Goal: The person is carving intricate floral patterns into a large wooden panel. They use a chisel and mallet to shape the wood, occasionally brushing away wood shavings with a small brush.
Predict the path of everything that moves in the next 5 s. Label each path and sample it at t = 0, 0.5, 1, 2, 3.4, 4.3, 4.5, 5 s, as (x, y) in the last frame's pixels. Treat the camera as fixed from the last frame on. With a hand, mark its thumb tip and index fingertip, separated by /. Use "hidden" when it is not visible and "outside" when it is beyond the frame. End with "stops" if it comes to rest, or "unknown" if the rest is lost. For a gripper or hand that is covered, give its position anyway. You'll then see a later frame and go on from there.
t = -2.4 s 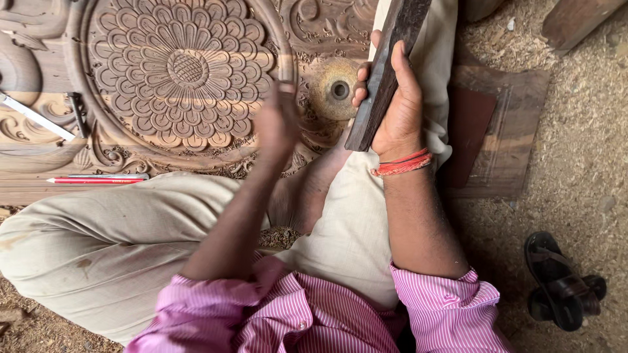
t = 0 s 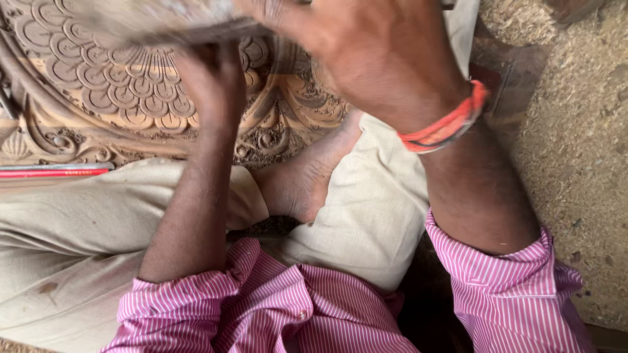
dark wooden mallet: hidden (277, 13) (377, 40) (356, 32) outside outside outside (364, 9)
thin metal chisel: hidden (170, 34) (198, 37) (204, 16) hidden hidden hidden (175, 38)
left hand: (221, 29)/(218, 44) (205, 18)/(200, 20) (203, 24)/(202, 25) (209, 4)/(212, 1) outside (226, 8)/(227, 6) (211, 3)/(219, 20) (176, 24)/(166, 23)

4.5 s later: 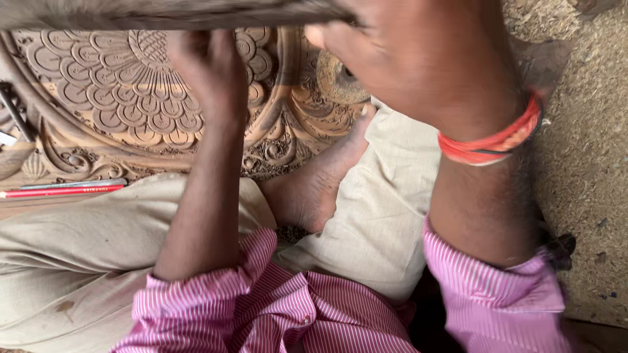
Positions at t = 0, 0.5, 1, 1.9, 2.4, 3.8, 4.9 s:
dark wooden mallet: (182, 13) (374, 13) (350, 6) (87, 26) (78, 67) (132, 38) (139, 12)
thin metal chisel: hidden (181, 43) (179, 6) outside (199, 0) outside outside
left hand: (217, 6)/(224, 24) (181, 29)/(171, 29) outside outside outside outside outside
right hand: (339, 36)/(345, 17) (353, 17)/outside (338, 18)/outside (255, 85)/(207, 48) (237, 120)/(173, 99) (233, 103)/(185, 69) (237, 103)/(197, 69)

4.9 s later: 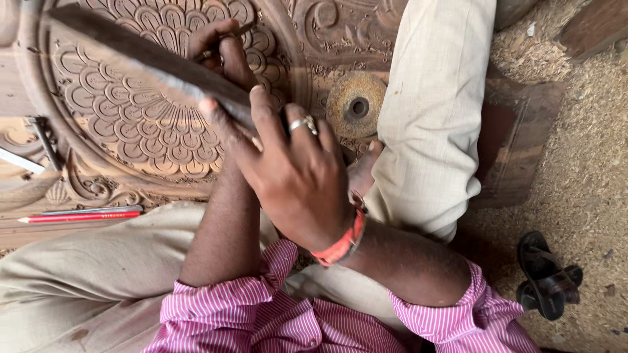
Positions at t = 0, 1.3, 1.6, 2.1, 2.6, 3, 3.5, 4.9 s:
dark wooden mallet: (157, 67) (312, 25) (330, 19) (315, 9) (326, 100) (333, 100) (264, 39) (59, 171)
thin metal chisel: (226, 41) (143, 131) (177, 195) (221, 170) (207, 182) (200, 190) (188, 34) (202, 33)
left hand: (225, 36)/(224, 24) (147, 112)/(136, 106) (195, 183)/(188, 177) (223, 174)/(204, 150) (198, 179)/(197, 170) (206, 185)/(200, 182) (183, 67)/(214, 44) (201, 62)/(219, 24)
right hand: (247, 143)/(210, 115) (312, 77)/(330, 21) (323, 72)/(347, 26) (315, 89)/(349, 25) (320, 133)/(317, 132) (314, 131)/(308, 131) (272, 164)/(295, 143) (185, 187)/(201, 147)

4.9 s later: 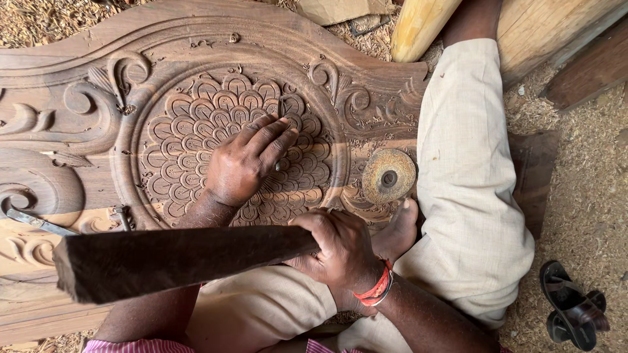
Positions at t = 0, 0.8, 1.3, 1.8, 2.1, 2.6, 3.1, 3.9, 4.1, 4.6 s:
dark wooden mallet: (191, 257) (223, 198) (236, 172) (217, 207) (230, 184) (221, 221) (225, 172) (194, 206) (241, 134) (223, 152)
thin metal chisel: (279, 133) (276, 133) (276, 131) (275, 138) (274, 139) (276, 137) (270, 134) (267, 131) (264, 131) (257, 130)
left hand: (275, 153)/(293, 127) (272, 154)/(289, 130) (283, 168)/(287, 127) (282, 161)/(290, 124) (287, 159)/(288, 123) (283, 146)/(291, 119) (276, 140)/(285, 118) (271, 131)/(279, 115) (276, 124)/(279, 108) (203, 100)/(207, 86)
right hand: (280, 256)/(296, 222) (283, 223)/(308, 197) (284, 211)/(307, 189) (283, 222)/(302, 196) (288, 213)/(307, 186) (286, 215)/(307, 190) (286, 211)/(307, 185) (278, 218)/(300, 190) (284, 201)/(310, 175) (273, 226)/(295, 200)

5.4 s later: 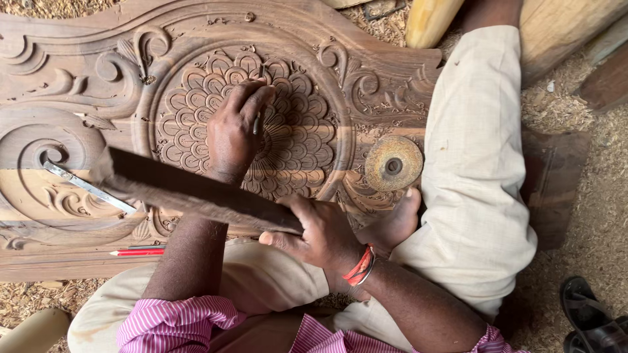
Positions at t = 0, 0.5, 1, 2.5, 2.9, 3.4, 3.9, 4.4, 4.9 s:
dark wooden mallet: (201, 194) (188, 212) (241, 175) (212, 187) (207, 204) (217, 206) (224, 155) (202, 213) (182, 174)
thin metal chisel: (259, 100) (262, 101) (266, 110) (247, 109) (241, 102) (240, 108) (237, 111) (242, 104) (178, 79)
left hand: (263, 105)/(269, 88) (266, 108)/(272, 90) (269, 113)/(275, 93) (245, 111)/(254, 86) (243, 114)/(249, 88) (244, 116)/(245, 91) (248, 117)/(246, 91) (242, 111)/(246, 87) (190, 77)/(191, 66)
right hand: (263, 242)/(282, 204) (266, 236)/(285, 194) (286, 191)/(310, 167) (271, 221)/(291, 187) (263, 234)/(282, 200) (269, 214)/(292, 180) (270, 189)/(291, 159) (266, 202)/(289, 169) (254, 218)/(273, 182)

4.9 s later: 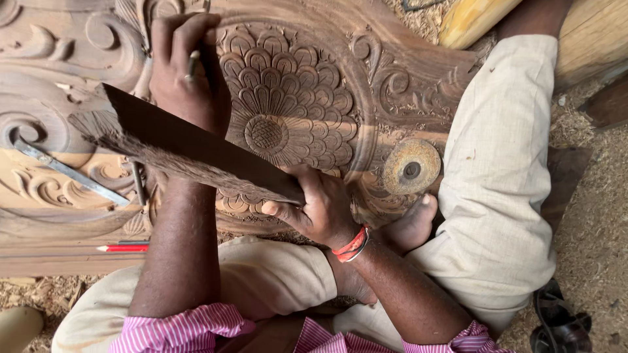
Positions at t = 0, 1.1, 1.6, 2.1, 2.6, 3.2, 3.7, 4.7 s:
dark wooden mallet: (191, 152) (203, 185) (210, 188) (241, 174) (245, 124) (237, 118) (322, 52) (365, 116)
thin metal chisel: (198, 44) (243, 89) (247, 88) (252, 85) (243, 79) hidden hidden (248, 107)
left hand: (212, 44)/(215, 32) (244, 100)/(252, 67) (246, 100)/(253, 68) (259, 110)/(260, 62) (267, 102)/(255, 59) (249, 91)/(249, 67) (162, 39)/(168, 27) (251, 125)/(248, 83)
right hand: (266, 209)/(287, 172) (263, 227)/(279, 189) (267, 228)/(285, 188) (276, 188)/(300, 155) (286, 177)/(309, 146) (283, 181)/(306, 156) (329, 152)/(334, 133) (331, 197)/(325, 185)

